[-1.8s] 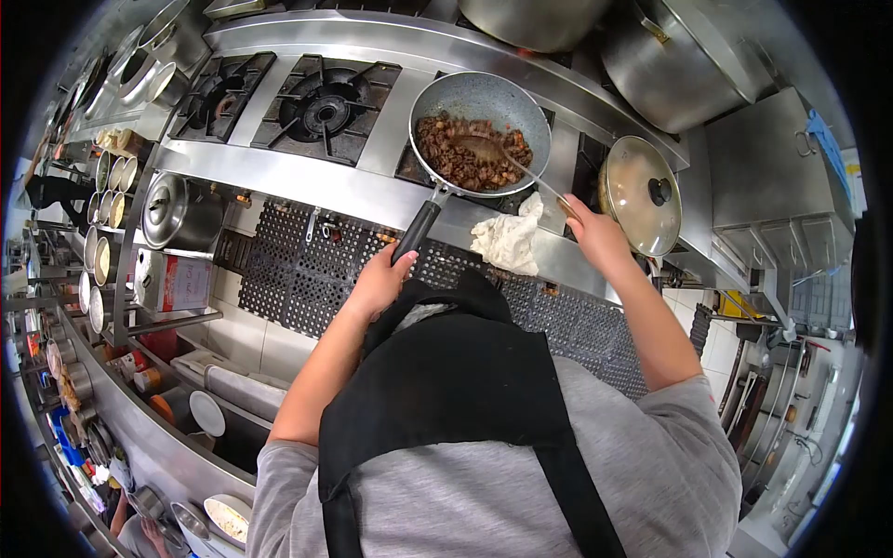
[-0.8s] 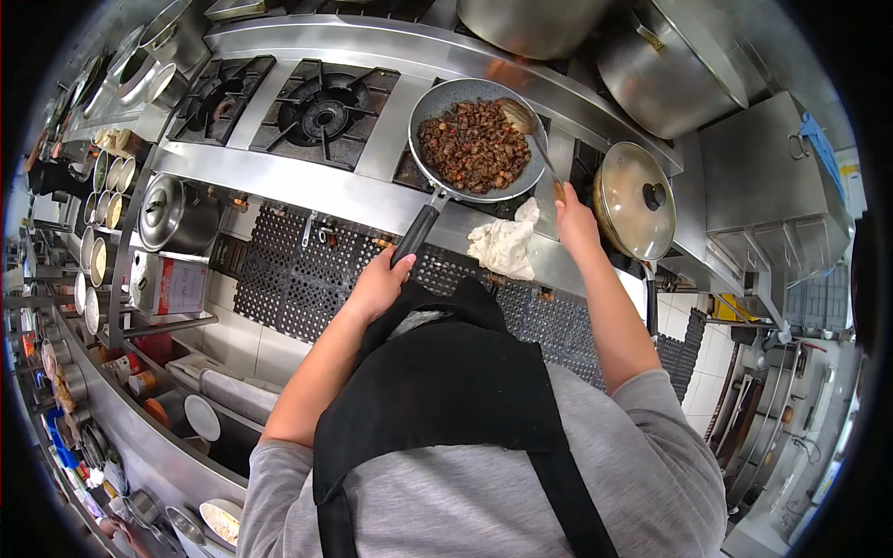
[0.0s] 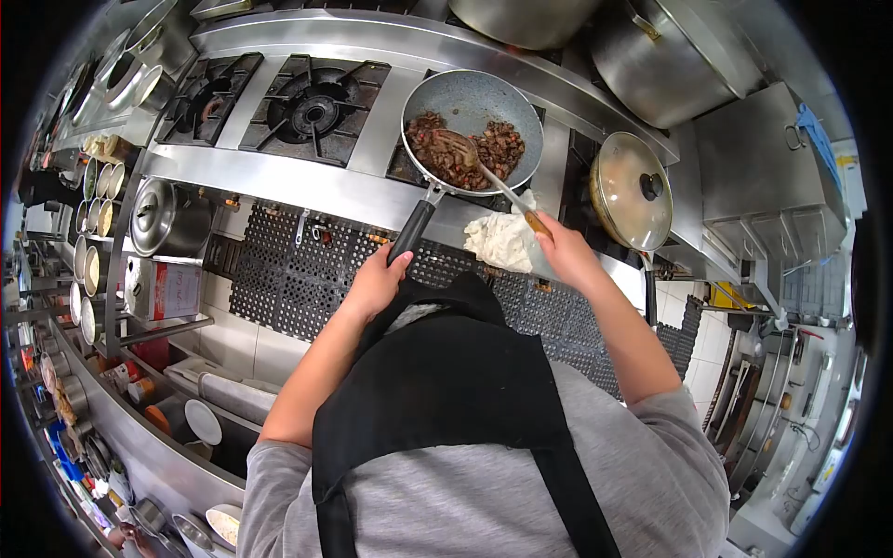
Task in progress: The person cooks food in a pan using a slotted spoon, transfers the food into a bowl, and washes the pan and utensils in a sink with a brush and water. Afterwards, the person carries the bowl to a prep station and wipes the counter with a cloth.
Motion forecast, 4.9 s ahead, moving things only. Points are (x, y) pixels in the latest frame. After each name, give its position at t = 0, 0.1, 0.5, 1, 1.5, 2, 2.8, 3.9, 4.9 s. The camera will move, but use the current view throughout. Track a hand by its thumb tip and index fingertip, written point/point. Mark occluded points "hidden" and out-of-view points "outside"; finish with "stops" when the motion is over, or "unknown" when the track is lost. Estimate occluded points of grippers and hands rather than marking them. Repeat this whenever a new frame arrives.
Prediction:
slotted spoon with wooden handle: (493, 179) (507, 160) (506, 160) (488, 178) (504, 164) (527, 134) (541, 148) (520, 187) (510, 161)
right hand: (540, 231)/(540, 207) (549, 221)/(551, 198) (545, 213)/(549, 194) (529, 225)/(520, 221) (541, 230)/(543, 205) (562, 180)/(565, 160) (617, 189)/(587, 166) (575, 227)/(573, 203) (563, 210)/(558, 192)

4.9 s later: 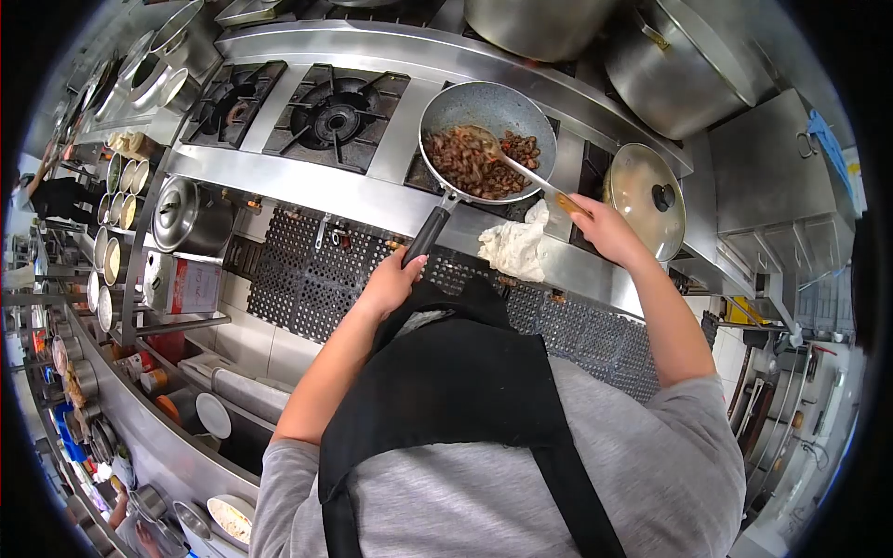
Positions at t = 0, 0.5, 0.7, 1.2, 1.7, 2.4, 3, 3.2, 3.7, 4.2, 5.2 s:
slotted spoon with wooden handle: (522, 170) (561, 156) (520, 177) (554, 192) (509, 177) (536, 167) (537, 147) (519, 166) (568, 143) (531, 204) (544, 182)
right hand: (572, 218)/(568, 201) (589, 209)/(593, 194) (553, 228)/(556, 221) (605, 199)/(607, 209) (552, 204)/(553, 230) (578, 224)/(582, 199) (570, 188)/(569, 171) (566, 209)/(561, 193) (591, 198)/(595, 178) (579, 246)/(578, 226) (592, 226)/(587, 204)

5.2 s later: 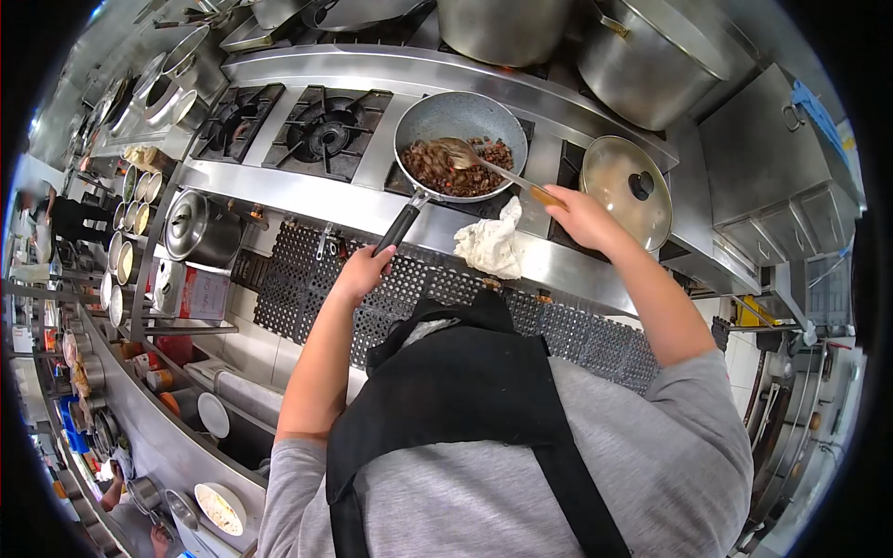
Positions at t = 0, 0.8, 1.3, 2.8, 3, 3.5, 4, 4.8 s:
gray frying pan with black handle: (460, 146) (451, 146) (443, 145) (449, 143) (450, 144) (456, 145) (455, 147) (444, 145)
slotted spoon with wooden handle: (498, 170) (510, 149) (478, 192) (500, 153) (507, 147) (518, 183) (519, 152) (479, 184)
right hand: (549, 209)/(545, 189) (530, 194)/(537, 186) (525, 231)/(527, 213) (538, 190)/(542, 173) (549, 182)/(548, 165) (575, 219)/(565, 192) (546, 202)/(551, 182) (523, 232)/(527, 211)

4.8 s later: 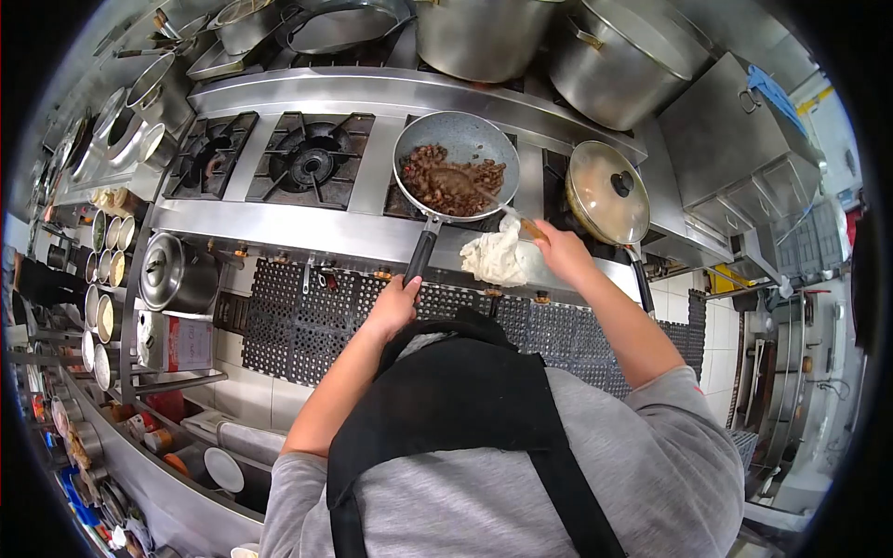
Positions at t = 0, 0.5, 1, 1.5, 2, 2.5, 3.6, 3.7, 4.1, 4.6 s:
slotted spoon with wooden handle: (491, 201) (505, 180) (471, 189) (519, 155) (525, 202) (502, 155) (484, 200) (486, 187) (533, 169) (487, 177)
right hand: (539, 241)/(537, 221) (533, 229)/(540, 215) (503, 230)/(501, 223) (544, 205)/(547, 187) (584, 226)/(567, 199) (535, 191)/(533, 172) (522, 239)/(523, 220) (526, 238)/(526, 218) (553, 220)/(559, 207) (519, 207)/(514, 200)

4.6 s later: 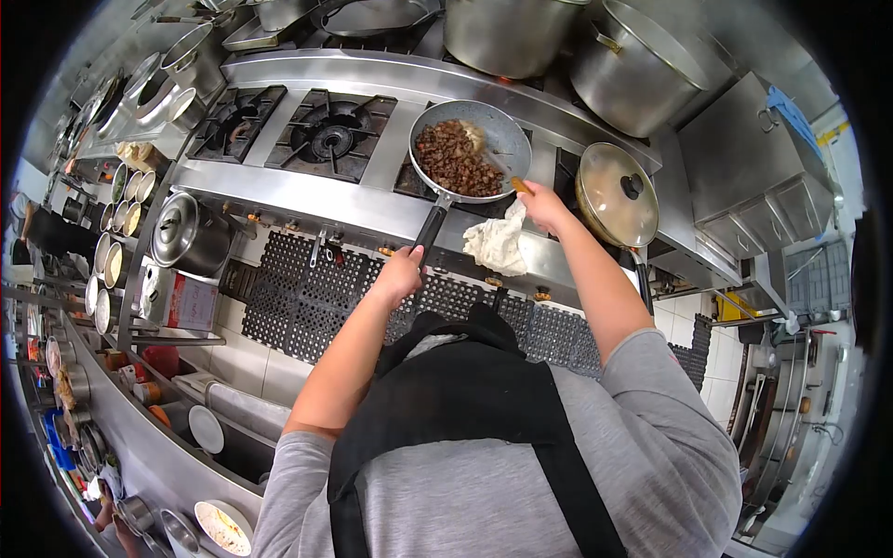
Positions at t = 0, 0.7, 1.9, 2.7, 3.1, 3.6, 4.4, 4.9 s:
slotted spoon with wooden handle: (495, 162) (537, 160) (487, 181) (486, 164) (533, 156) (497, 182) (514, 172) (535, 177)
right hand: (523, 193)/(520, 187) (558, 206)/(563, 189) (534, 216)/(534, 198) (531, 194)/(529, 183) (562, 191)/(561, 178) (537, 223)/(538, 205) (540, 207)/(545, 192) (575, 175)/(584, 185)

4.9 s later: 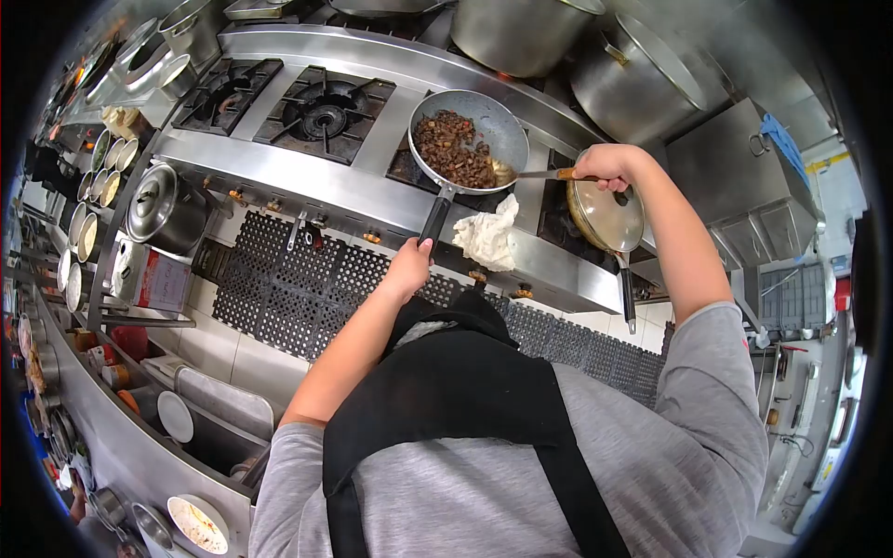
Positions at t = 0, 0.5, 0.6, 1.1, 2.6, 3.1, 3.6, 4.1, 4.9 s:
slotted spoon with wooden handle: (537, 174) (485, 174) (491, 167) (538, 146) (503, 174) (515, 133) (532, 143) (521, 155) (543, 152)
crumpled white cloth: (486, 236) (486, 236) (486, 236) (486, 236) (486, 236) (486, 236) (486, 236) (486, 236) (554, 245)
left hand: (428, 240)/(428, 250) (432, 241)/(429, 248) (431, 241)/(428, 248) (430, 239)/(429, 246) (422, 236)/(423, 248) (419, 236)/(422, 248) (420, 235)/(422, 247) (393, 233)/(421, 245) (543, 279)/(553, 264)
right hand: (577, 176)/(585, 187) (511, 191)/(520, 205) (520, 183)/(522, 205) (572, 182)/(576, 178) (550, 208)/(548, 188) (550, 178)/(549, 160) (569, 184)/(566, 165) (549, 190)/(551, 177) (568, 193)/(570, 175)

